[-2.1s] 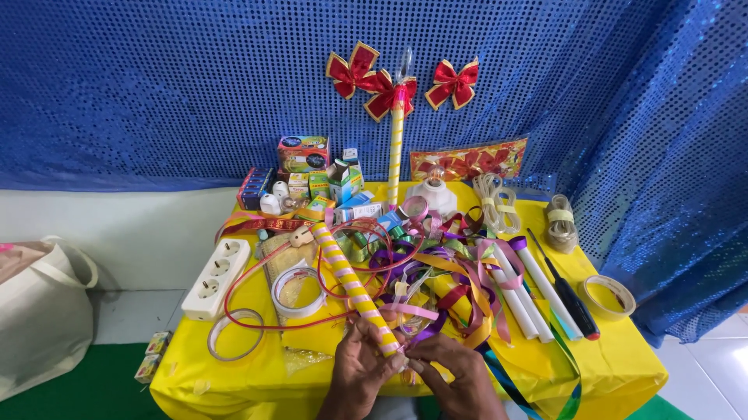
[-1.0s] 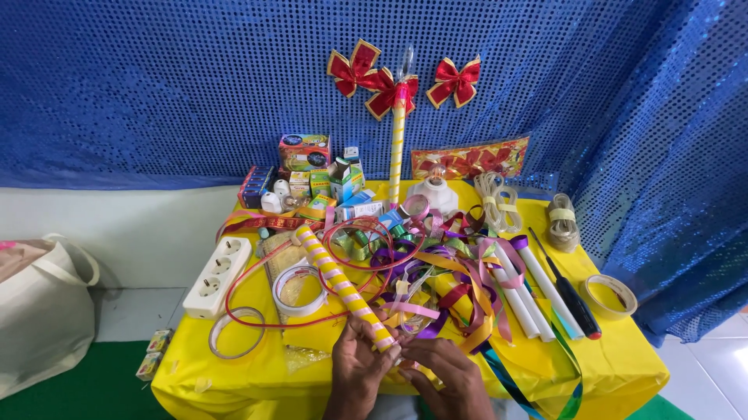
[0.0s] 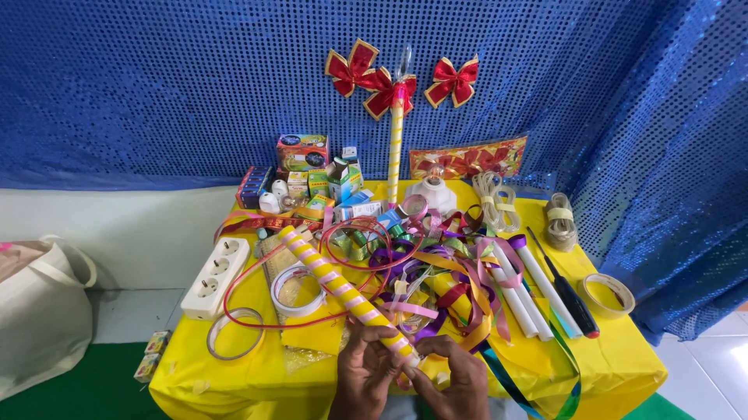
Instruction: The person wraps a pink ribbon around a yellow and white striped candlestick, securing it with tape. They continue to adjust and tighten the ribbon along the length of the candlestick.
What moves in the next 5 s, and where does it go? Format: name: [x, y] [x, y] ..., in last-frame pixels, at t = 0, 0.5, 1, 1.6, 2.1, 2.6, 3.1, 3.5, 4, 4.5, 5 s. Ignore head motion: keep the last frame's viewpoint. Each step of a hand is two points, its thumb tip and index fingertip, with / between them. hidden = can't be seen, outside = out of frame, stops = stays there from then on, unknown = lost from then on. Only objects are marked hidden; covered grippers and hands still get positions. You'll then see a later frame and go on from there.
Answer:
yellow candlestick with pink stripes: [344, 292] [332, 293] [336, 299] [324, 307] [328, 309] [342, 300] [349, 306] [337, 332] [320, 334] [324, 340] [324, 342]
pink ribbon: [410, 360] [406, 344] [405, 351] [404, 348] [411, 365] [412, 363] [414, 365] [413, 368] [408, 355] [410, 362] [412, 361]
left hand: [401, 356]/[397, 338] [397, 339]/[387, 314] [404, 349]/[393, 322] [405, 347]/[392, 327] [406, 349]/[398, 329] [400, 343]/[405, 320] [416, 336]/[408, 317] [418, 346]/[398, 330] [402, 332]/[381, 323] [402, 342]/[381, 330] [400, 343]/[381, 333]
right hand: [402, 365]/[418, 352] [403, 359]/[412, 343] [400, 357]/[401, 351] [403, 359]/[400, 341] [411, 356]/[414, 340] [414, 349]/[418, 338] [427, 344]/[426, 333] [428, 348]/[424, 336] [410, 356]/[423, 321] [417, 363]/[411, 352] [419, 366]/[411, 348]

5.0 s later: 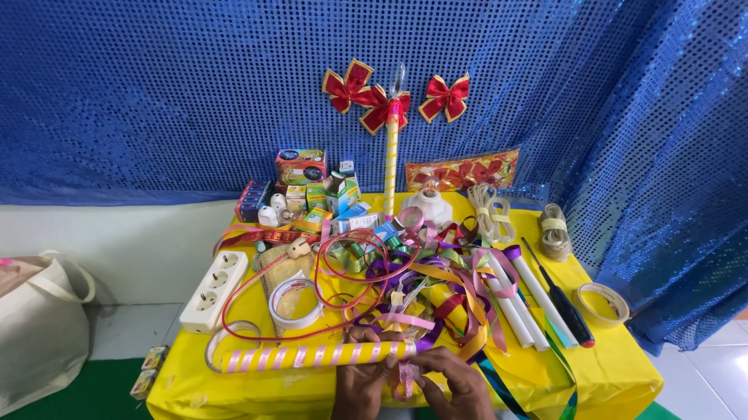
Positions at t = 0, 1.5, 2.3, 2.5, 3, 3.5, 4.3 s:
yellow candlestick with pink stripes: [320, 356] [320, 386] [353, 294] [355, 289] [361, 287] [362, 289] [358, 294]
pink ribbon: [408, 373] [413, 375] [418, 359] [408, 362] [408, 371] stops
left hand: [395, 355]/[376, 345] [406, 387]/[394, 373] [415, 360]/[398, 320] [401, 350]/[393, 315] [403, 358]/[391, 317] [410, 362]/[397, 321] [400, 351]/[393, 320]
right hand: [415, 378]/[407, 361] [416, 368]/[414, 355] [419, 361]/[419, 350] [417, 364]/[409, 351] [423, 363]/[420, 361] [414, 367]/[418, 366] [415, 366]/[418, 370]

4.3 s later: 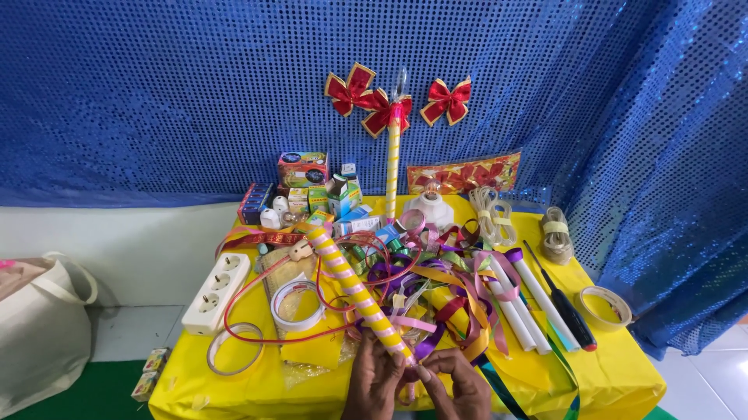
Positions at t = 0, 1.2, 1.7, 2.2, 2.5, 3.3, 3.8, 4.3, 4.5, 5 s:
yellow candlestick with pink stripes: [360, 296] [334, 322] [335, 322] [332, 324] [330, 325] [329, 329] [329, 328] [343, 324] [349, 323] [353, 328]
left hand: [402, 354]/[395, 323] [387, 351]/[384, 326] [389, 352]/[389, 330] [391, 358]/[385, 333] [388, 355]/[382, 327] [384, 353]/[382, 332] [385, 355]/[381, 330] [393, 356]/[393, 333] [395, 357]/[398, 339] [400, 361]/[406, 346]
right hand: [418, 368]/[420, 373] [399, 389]/[404, 394] [433, 369]/[433, 371] [415, 373]/[418, 371] [393, 396]/[398, 379] [398, 398]/[400, 394] [402, 389]/[416, 382] [431, 364]/[423, 357] [435, 359]/[428, 355] [428, 365]/[431, 373]

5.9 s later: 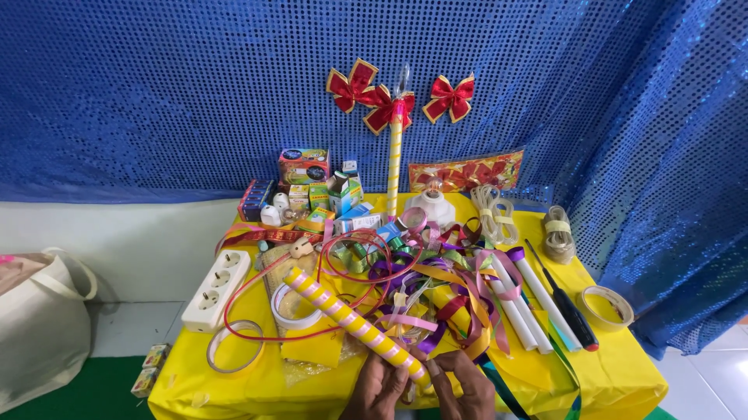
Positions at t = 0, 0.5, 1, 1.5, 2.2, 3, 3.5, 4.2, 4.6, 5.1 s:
yellow candlestick with pink stripes: [355, 325] [348, 325] [340, 324] [324, 328] [322, 336] [343, 336] [341, 342] [340, 348] [355, 314] [361, 303]
pink ribbon: [414, 386] [413, 385] [412, 382] [402, 367] [405, 375] [417, 385] [420, 382] [419, 385] [418, 375] [415, 375]
left hand: [404, 365]/[408, 343] [398, 359]/[399, 330] [390, 356]/[392, 339] [381, 343]/[382, 325] [385, 352]/[381, 335] [401, 377]/[397, 351] [403, 379]/[399, 360] [400, 385]/[402, 358] [403, 367]/[392, 338] [416, 368]/[403, 340]
right hand: [431, 362]/[429, 369] [422, 369]/[417, 358] [429, 368]/[428, 354] [397, 389]/[399, 383] [406, 386]/[407, 376] [427, 373]/[427, 374] [423, 369]/[425, 374] [422, 371]/[422, 370] [425, 368]/[431, 360] [421, 369]/[425, 361]

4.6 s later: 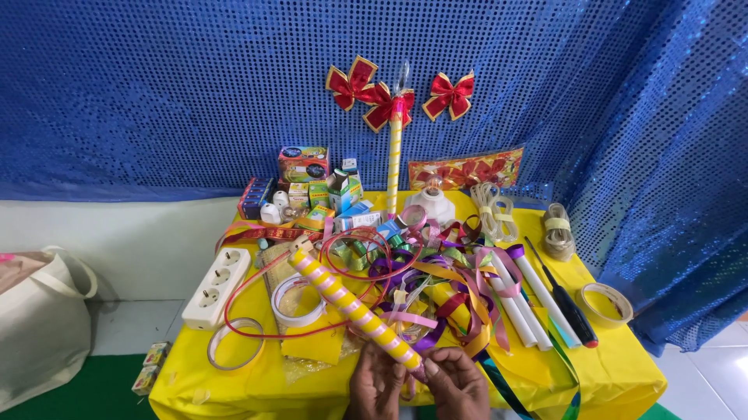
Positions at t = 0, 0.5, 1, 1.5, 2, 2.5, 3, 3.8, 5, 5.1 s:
yellow candlestick with pink stripes: [355, 312] [361, 300] [349, 303] [348, 304] [348, 303] [328, 331] [326, 338] [321, 349] stops
left hand: [403, 363]/[393, 335] [417, 365]/[403, 337] [400, 365]/[395, 331] [406, 366]/[395, 335] [406, 364]/[393, 337] [408, 365]/[390, 347] [406, 369]/[386, 352] [411, 377]/[386, 354] stops
right hand: [426, 365]/[432, 357] [422, 365]/[426, 357] [411, 384]/[413, 367] [408, 382]/[412, 368] [407, 382]/[409, 372] [408, 377]/[414, 359] [411, 377]/[410, 365] [416, 378]/[418, 374] [417, 376]/[419, 380] [419, 379]/[417, 383]

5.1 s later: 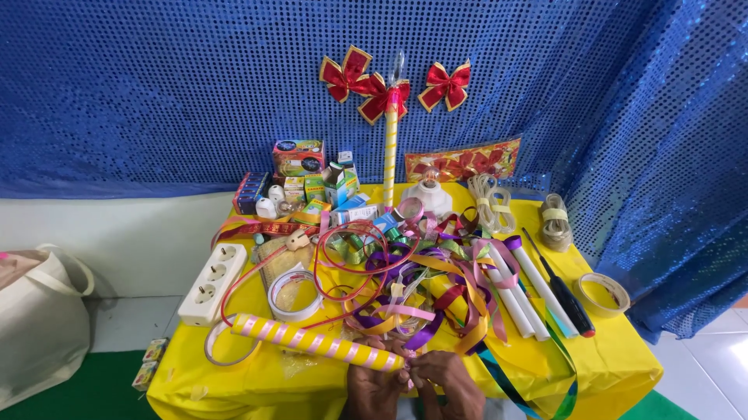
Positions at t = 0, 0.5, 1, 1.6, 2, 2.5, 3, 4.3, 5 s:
yellow candlestick with pink stripes: [318, 344] [318, 345] [315, 349] [312, 361] [309, 353] [313, 351] [314, 354] [361, 318] [391, 283]
pink ribbon: [408, 366] [408, 366] [408, 360] [407, 360] [407, 369] [408, 376] [408, 366] [432, 345] [449, 325]
left hand: [408, 369]/[382, 349] [409, 374]/[381, 350] [410, 372]/[379, 351] [411, 372]/[383, 357] [404, 375]/[379, 352] [407, 383]/[377, 352] [411, 385]/[383, 357] [421, 351]/[397, 307] [204, 349]/[195, 341]
right hand: [415, 372]/[414, 376] [415, 372]/[415, 376] [416, 368]/[418, 369] [414, 366]/[412, 362] [412, 373]/[414, 350] [407, 383]/[409, 369] [415, 373]/[412, 373] [442, 345]/[439, 338] [457, 328]/[456, 321]

